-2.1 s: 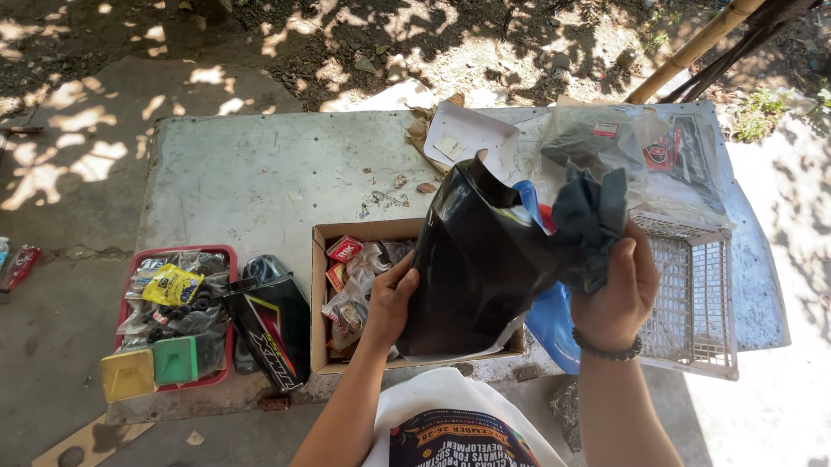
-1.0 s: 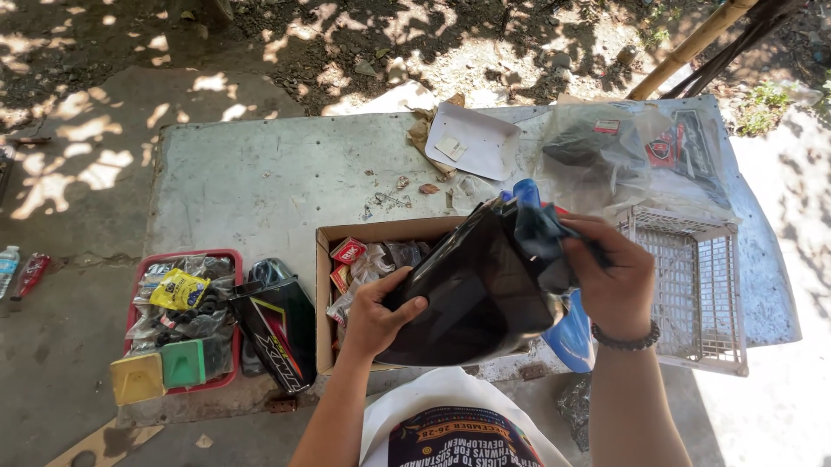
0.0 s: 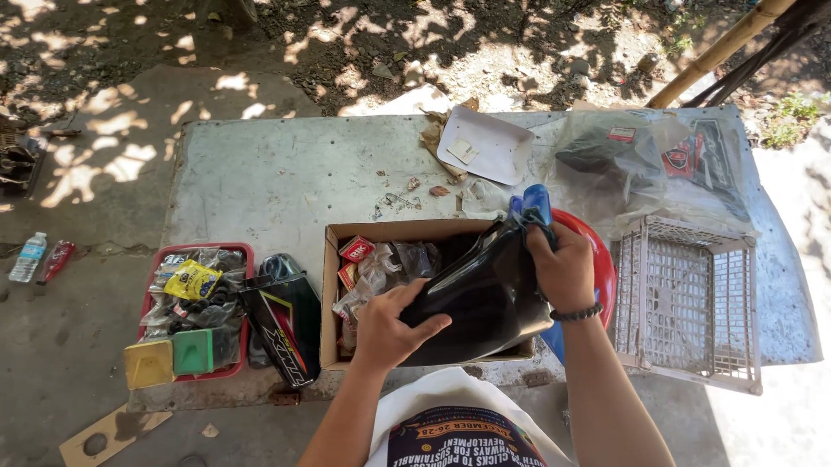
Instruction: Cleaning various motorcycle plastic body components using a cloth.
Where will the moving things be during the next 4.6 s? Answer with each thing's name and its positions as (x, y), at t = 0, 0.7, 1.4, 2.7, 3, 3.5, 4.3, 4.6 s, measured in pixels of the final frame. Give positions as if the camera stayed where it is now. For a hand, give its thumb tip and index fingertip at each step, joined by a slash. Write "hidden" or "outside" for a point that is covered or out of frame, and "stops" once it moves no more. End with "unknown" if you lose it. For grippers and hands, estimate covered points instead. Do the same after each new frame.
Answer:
glossy black motorcycle side cover: (475, 293) (475, 273) (480, 295) (514, 296) (517, 294) (503, 293) (484, 278) (483, 280)
blue-grey cloth: (538, 228) (537, 233) (535, 242) (599, 258) (597, 254) (578, 264) (516, 278) (513, 274)
left hand: (452, 319)/(432, 285) (453, 315)/(428, 289) (441, 303)/(430, 277) (495, 333)/(466, 260) (479, 362)/(485, 260) (480, 361)/(471, 266) (475, 348)/(449, 264) (472, 356)/(450, 268)
right hand: (531, 231)/(536, 253) (529, 231)/(526, 243) (522, 248)/(529, 264) (596, 253)/(583, 279) (592, 244)/(581, 264) (548, 274)/(545, 243) (480, 321)/(480, 299) (470, 313)/(474, 293)

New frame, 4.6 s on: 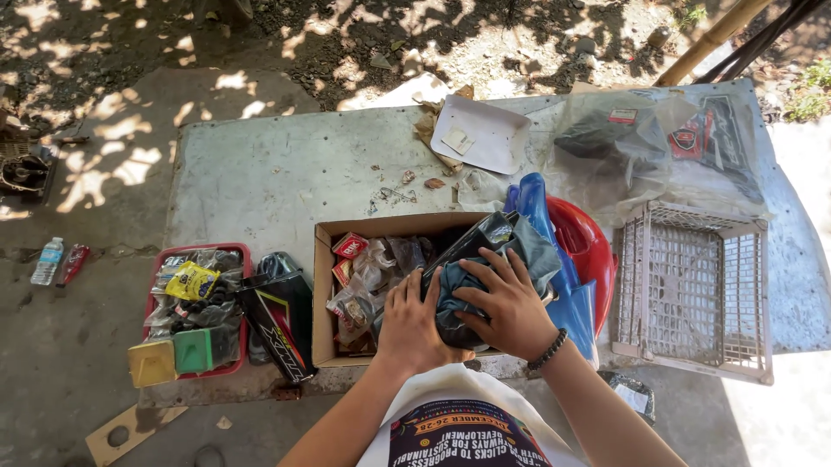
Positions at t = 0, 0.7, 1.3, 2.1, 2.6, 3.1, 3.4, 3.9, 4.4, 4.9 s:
glossy black motorcycle side cover: (473, 279) (472, 282) (470, 284) (472, 285) (471, 286) (473, 288) (478, 285) (484, 257) (475, 254) (471, 263)
blue-grey cloth: (499, 274) (504, 255) (515, 247) (510, 249) (504, 257) (502, 262) (509, 265) (539, 247) (513, 237) (500, 247)
left hand: (463, 355)/(439, 268) (464, 359)/(436, 265) (474, 359)/(443, 263) (472, 362)/(443, 266) (471, 362)/(441, 265) (471, 365)/(441, 271) (480, 368)/(445, 280) (491, 366)/(425, 232) (485, 344)/(423, 231) (474, 348)/(431, 243)
right hand: (455, 314)/(459, 294) (463, 284)/(471, 264) (479, 269)/(489, 244) (466, 299)/(468, 270) (470, 289)/(482, 254) (466, 293)/(473, 254) (463, 293)/(467, 261) (471, 326)/(467, 256) (457, 318)/(447, 272) (454, 298)/(451, 260)

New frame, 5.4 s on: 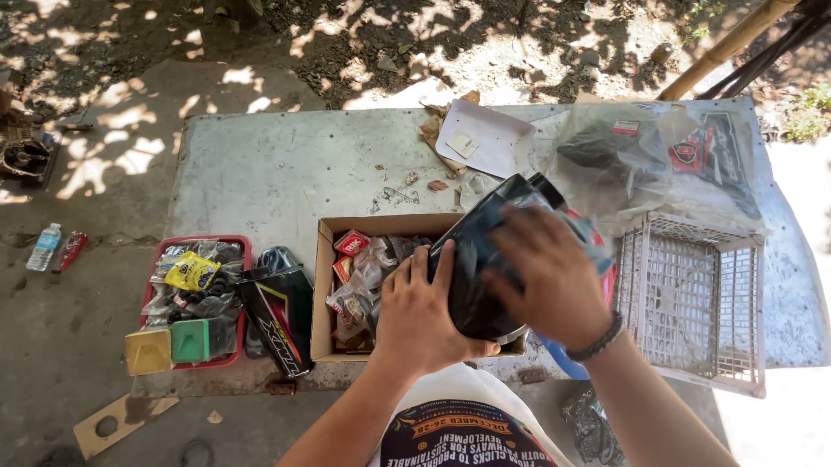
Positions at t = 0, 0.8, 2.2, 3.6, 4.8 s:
glossy black motorcycle side cover: (487, 263) (475, 294) (468, 289) (470, 281) (460, 271)
blue-grey cloth: (532, 243) (517, 268) (531, 261) (532, 266) (495, 282)
left hand: (489, 350)/(446, 243) (482, 369)/(436, 275) (479, 364)/(436, 274) (479, 359)/(431, 270) (466, 348)/(406, 272)
right hand: (483, 273)/(494, 232) (475, 299)/(479, 260) (485, 278)/(504, 246) (485, 299)/(494, 260) (457, 330)/(448, 299)

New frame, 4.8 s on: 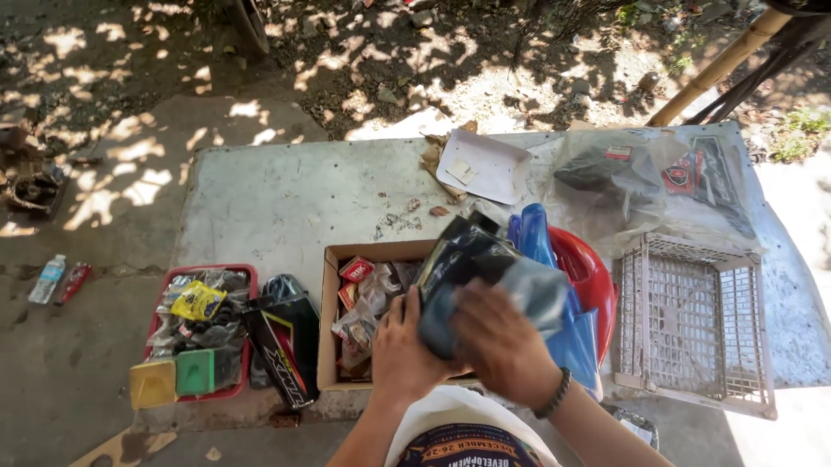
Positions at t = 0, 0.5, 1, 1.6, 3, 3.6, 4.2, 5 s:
glossy black motorcycle side cover: (460, 288) (462, 293) (457, 290) (464, 299) (456, 300) (465, 300) (465, 305) (458, 300)
blue-grey cloth: (493, 296) (510, 273) (491, 303) (497, 292) (504, 265) (519, 264) (506, 290) (516, 283)
left hand: (468, 364)/(407, 290) (477, 374)/(418, 289) (466, 366)/(417, 286) (471, 378)/(421, 291) (465, 372)/(420, 287) (478, 373)/(428, 286) (475, 376)/(432, 291) (472, 374)/(421, 288)
right hand: (458, 345)/(448, 314) (475, 306)/(481, 270) (439, 370)/(442, 330) (449, 325)/(463, 288) (485, 295)/(481, 267) (487, 288)/(492, 257) (475, 311)/(471, 294) (478, 309)/(490, 276)

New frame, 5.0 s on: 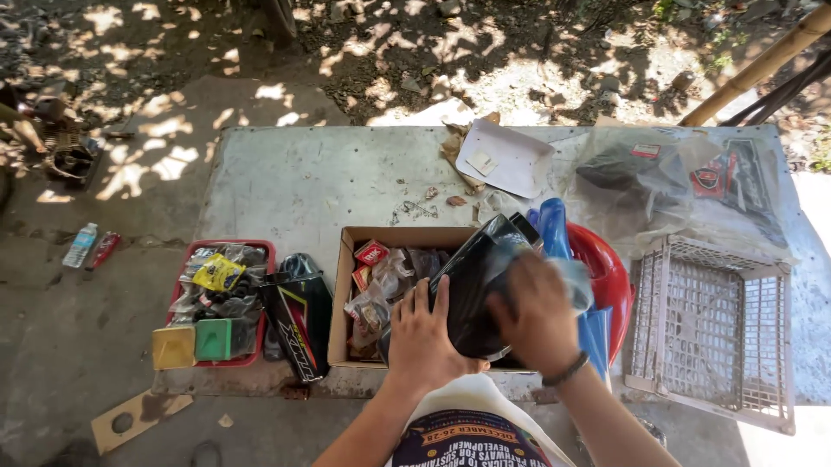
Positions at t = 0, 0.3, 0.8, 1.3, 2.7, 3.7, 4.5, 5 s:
glossy black motorcycle side cover: (475, 291) (466, 286) (462, 286) (460, 281) (471, 282) (449, 278) (466, 279) (471, 277)
blue-grey cloth: (535, 275) (500, 291) (514, 266) (511, 246) (517, 251) (485, 285) (515, 255) (501, 291)
left hand: (485, 364)/(439, 276) (478, 358)/(427, 277) (479, 356)/(426, 273) (479, 351)/(426, 270) (497, 353)/(427, 276) (471, 360)/(407, 279) (480, 355)/(423, 277) (476, 360)/(431, 274)
right hand: (495, 299)/(509, 266) (472, 331)/(470, 298) (472, 309)/(478, 267) (483, 261)/(492, 242) (496, 280)/(487, 253) (475, 333)/(456, 311) (480, 280)/(484, 258) (466, 361)/(459, 330)

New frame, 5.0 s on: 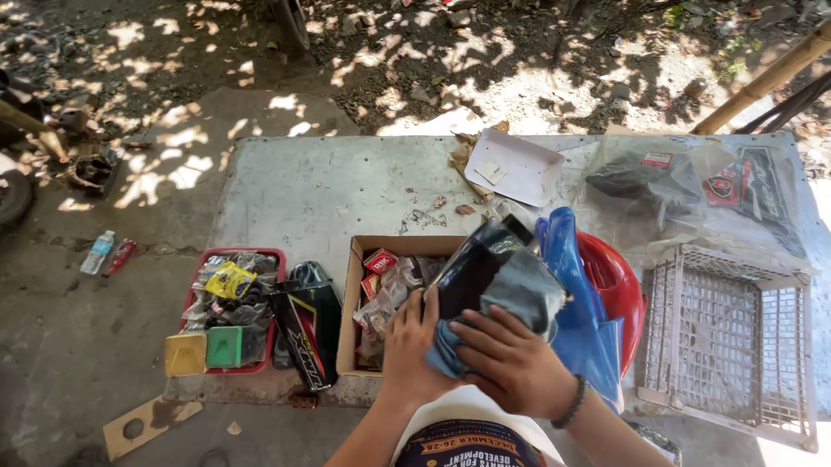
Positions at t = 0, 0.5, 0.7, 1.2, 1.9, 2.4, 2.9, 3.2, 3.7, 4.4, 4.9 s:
glossy black motorcycle side cover: (470, 291) (478, 299) (471, 295) (475, 301) (484, 306) (480, 297) (491, 311) (485, 306) (483, 311) (474, 312) (470, 301)
blue-grey cloth: (500, 306) (524, 273) (498, 307) (508, 289) (530, 277) (510, 308) (520, 295) (522, 304) (511, 277) (512, 278) (502, 308)
left hand: (475, 376)/(430, 288) (491, 379)/(433, 291) (476, 378)/(422, 292) (484, 383)/(428, 294) (489, 388)/(436, 295) (470, 367)/(434, 289) (500, 388)/(440, 297) (493, 391)/(437, 295) (494, 389)/(439, 300) (494, 387)/(431, 304) (481, 381)/(426, 300)
right hand: (464, 379)/(457, 347) (503, 296)/(514, 269) (468, 380)/(455, 341) (490, 321)/(502, 280) (509, 287)/(515, 267) (473, 378)/(460, 355) (524, 306)/(522, 296) (503, 335)/(506, 331) (509, 295)/(512, 275) (505, 299)/(516, 275) (469, 362)/(463, 331)

